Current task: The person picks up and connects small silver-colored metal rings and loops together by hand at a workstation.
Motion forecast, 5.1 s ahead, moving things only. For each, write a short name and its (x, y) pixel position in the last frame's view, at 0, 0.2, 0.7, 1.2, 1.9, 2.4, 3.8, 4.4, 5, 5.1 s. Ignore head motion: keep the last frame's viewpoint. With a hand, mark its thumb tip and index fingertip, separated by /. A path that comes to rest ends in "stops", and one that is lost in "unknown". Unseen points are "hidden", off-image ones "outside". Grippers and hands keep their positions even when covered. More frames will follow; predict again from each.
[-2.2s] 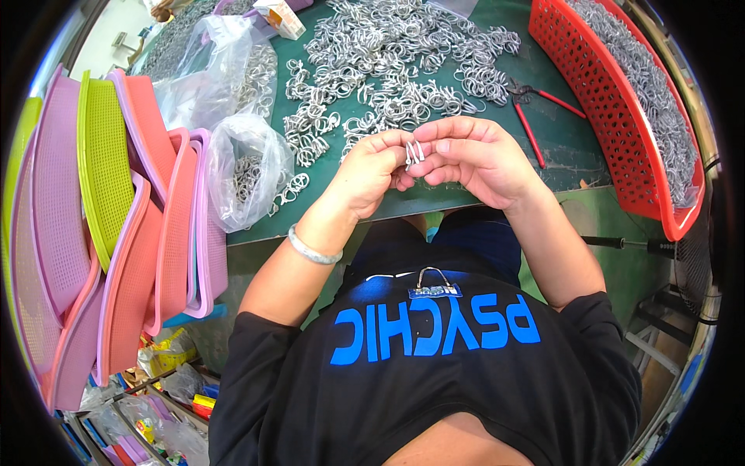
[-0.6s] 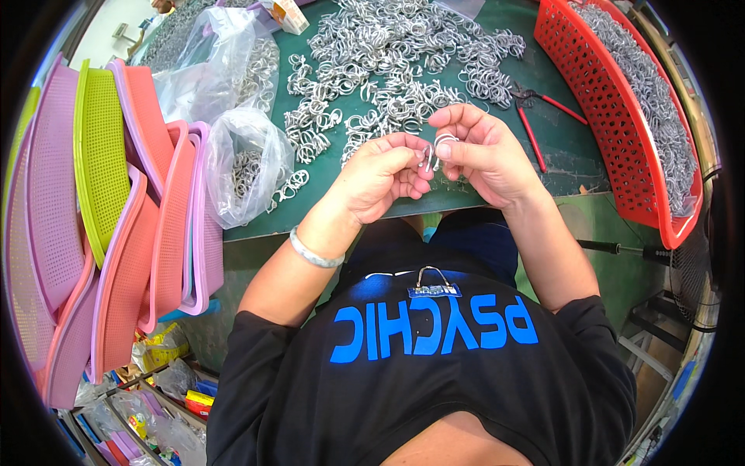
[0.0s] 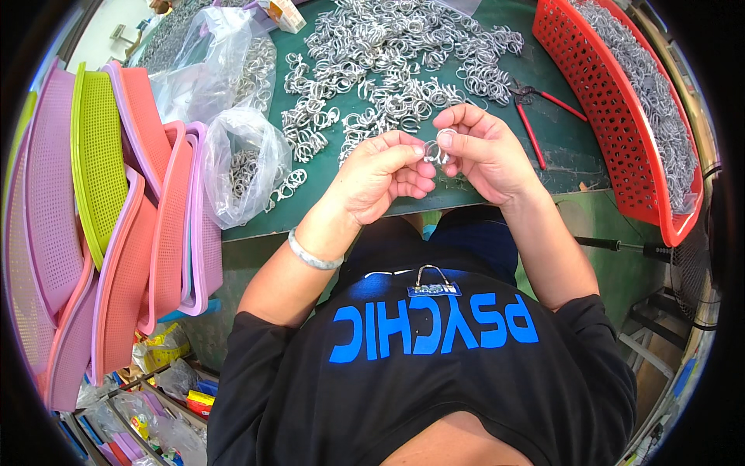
small linked silver rings: (436, 151) (437, 151) (453, 145) hidden hidden hidden hidden hidden hidden hidden
small linked silver rings: hidden hidden hidden (470, 135) (458, 131) (438, 144) (442, 155) (448, 153) (452, 150) (460, 139)
left hand: (416, 147)/(424, 149) (418, 146)/(425, 150) (425, 140)/(431, 151) (439, 156)/(435, 150) (436, 168)/(433, 155) (438, 156)/(435, 145) (434, 170)/(430, 146) (436, 169)/(418, 117) (445, 163)/(428, 118) (449, 150)/(438, 115)
right hand: (444, 136)/(440, 123) (445, 135)/(440, 124) (469, 127)/(460, 117) (654, 78)/(667, 63) (458, 147)/(459, 128) (445, 160)/(442, 139) (448, 167)/(450, 156) (453, 170)/(458, 158) (457, 164)/(459, 151) (472, 154)/(477, 139)

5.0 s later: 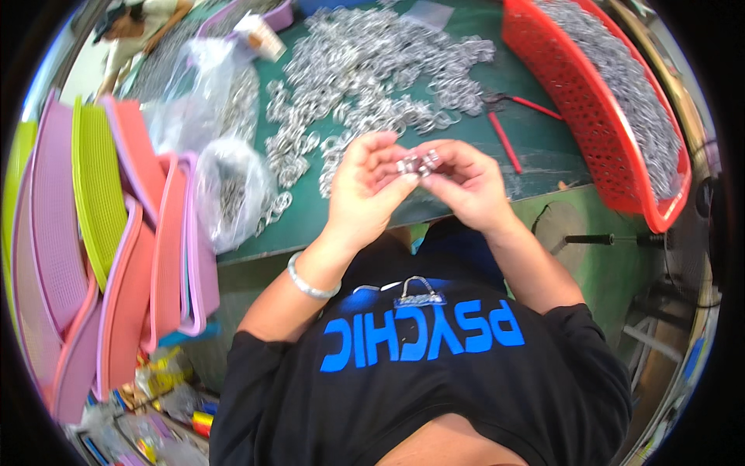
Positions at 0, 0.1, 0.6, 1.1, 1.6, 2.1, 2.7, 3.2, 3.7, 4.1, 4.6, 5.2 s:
left hand: (413, 177)/(394, 137) (415, 165)/(402, 132) (563, 24)/(549, 7) (462, 204)/(495, 160) (465, 198)/(506, 170) (478, 200)/(512, 181) (487, 200)/(518, 182) (486, 202)/(516, 185) (490, 201)/(517, 185) (494, 200)/(523, 182) (503, 198)/(535, 178) (395, 210)/(397, 190)
right hand: (425, 177)/(425, 164) (438, 166)/(440, 151) (662, 115)/(672, 106) (617, 239)/(616, 241) (617, 234)/(622, 245) (617, 232)/(620, 238) (618, 234)/(619, 239) (618, 234)/(618, 238) (618, 236)/(616, 239) (602, 238)/(599, 240) (546, 257)/(550, 250) (466, 187)/(465, 173)

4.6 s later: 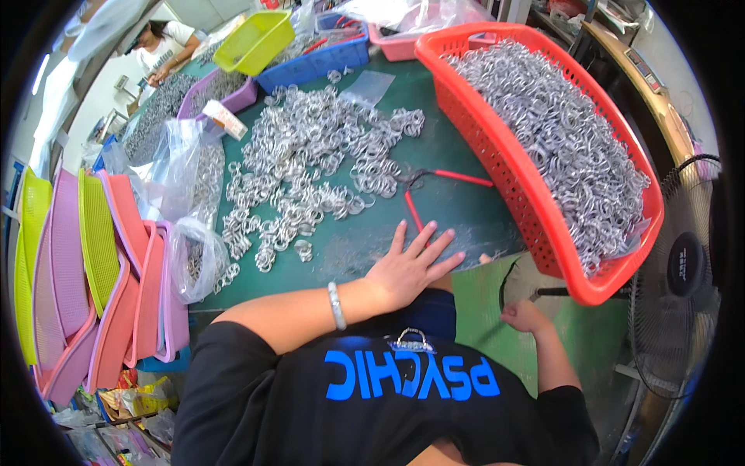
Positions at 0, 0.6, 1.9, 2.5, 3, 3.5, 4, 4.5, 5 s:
small linked silver rings: (304, 249) (304, 249) (289, 259) (288, 261) (289, 263) (288, 265) (288, 262) (289, 264) (296, 269)
left hand: (426, 274)/(461, 253) (312, 285)/(311, 270) (289, 263)/(289, 248) (288, 270)/(284, 248) (281, 271)/(282, 249) (282, 274)/(283, 253) (281, 264)/(284, 249) (283, 266)/(284, 251) (281, 263)/(293, 255)
right hand: (503, 319)/(508, 312) (377, 268)/(376, 255) (297, 267)/(296, 259) (299, 273)/(298, 266) (304, 270)/(299, 264) (298, 271)/(296, 265) (305, 272)/(299, 269) (305, 275)/(299, 269) (307, 281)/(298, 277)

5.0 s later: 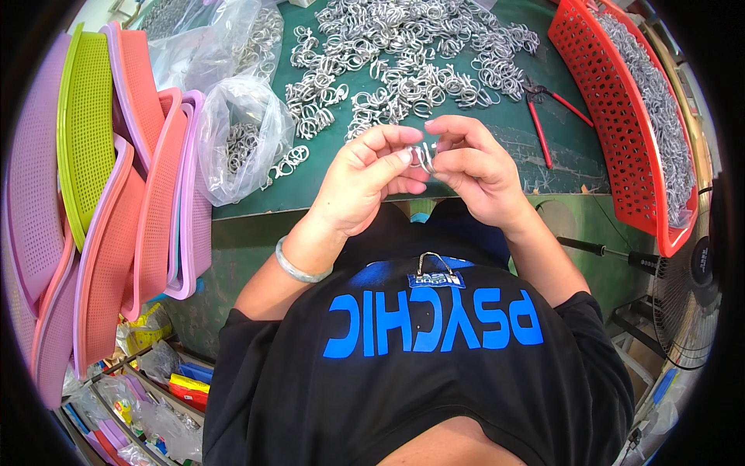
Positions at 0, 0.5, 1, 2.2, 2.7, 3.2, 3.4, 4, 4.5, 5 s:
small linked silver rings: (421, 156) (429, 150) (423, 148) (414, 148) (411, 148) (405, 151) (407, 147) hidden hidden hidden
left hand: (405, 146)/(417, 138) (423, 159)/(428, 150) (421, 158)/(421, 154) (427, 160)/(424, 127) (416, 155)/(415, 103) (405, 162)/(400, 104) (408, 161)/(395, 101) outside (360, 59)/(356, 27) (379, 142)/(378, 100)
right hand: (435, 174)/(433, 167) (434, 170)/(431, 160) (439, 167)/(435, 157) (548, 93)/(550, 79) (632, 79)/(645, 63) (417, 159)/(412, 139) (419, 151)/(413, 137) (445, 133)/(439, 123) (458, 100)/(454, 86) (442, 96)/(446, 86)

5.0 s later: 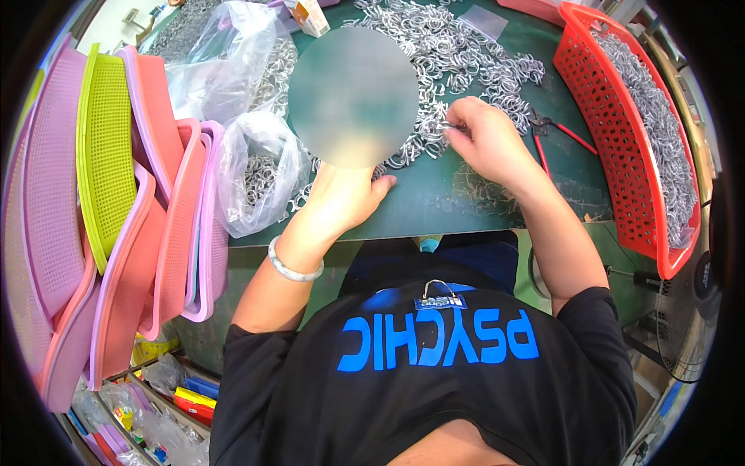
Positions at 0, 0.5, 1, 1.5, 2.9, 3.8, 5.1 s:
tangled bunch of silver rings: (435, 137) (445, 146) (446, 169) (454, 162) (451, 166) (445, 167) (445, 161)
left hand: (391, 179)/(391, 138) (434, 165)/(429, 121) (430, 152)/(430, 142) (429, 166)/(439, 148) (439, 172)/(446, 169) (436, 162)/(445, 176) (436, 156)/(446, 174)
right hand: (451, 134)/(455, 123) (459, 138)/(458, 136) (447, 189)/(438, 149) (465, 159)/(458, 143) (463, 178)/(460, 148) (464, 169)/(455, 155) (464, 161)/(455, 153)

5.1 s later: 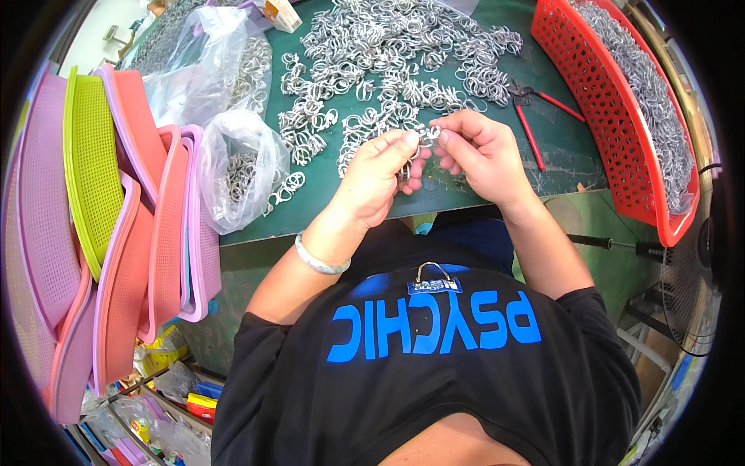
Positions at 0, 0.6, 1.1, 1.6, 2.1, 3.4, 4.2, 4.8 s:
left hand: (411, 133)/(423, 151) (416, 138)/(423, 152) (417, 142)/(424, 155) (416, 143)/(424, 155) (413, 144)/(424, 152) (422, 164)/(421, 138) (418, 154)/(417, 134) (399, 147)/(416, 137)
right hand: (441, 136)/(431, 130) (443, 133)/(431, 124) (442, 137)/(430, 126) (445, 141)/(437, 127) (447, 145)/(441, 129) (436, 156)/(425, 131) (438, 145)/(430, 135) (443, 139)/(433, 133)

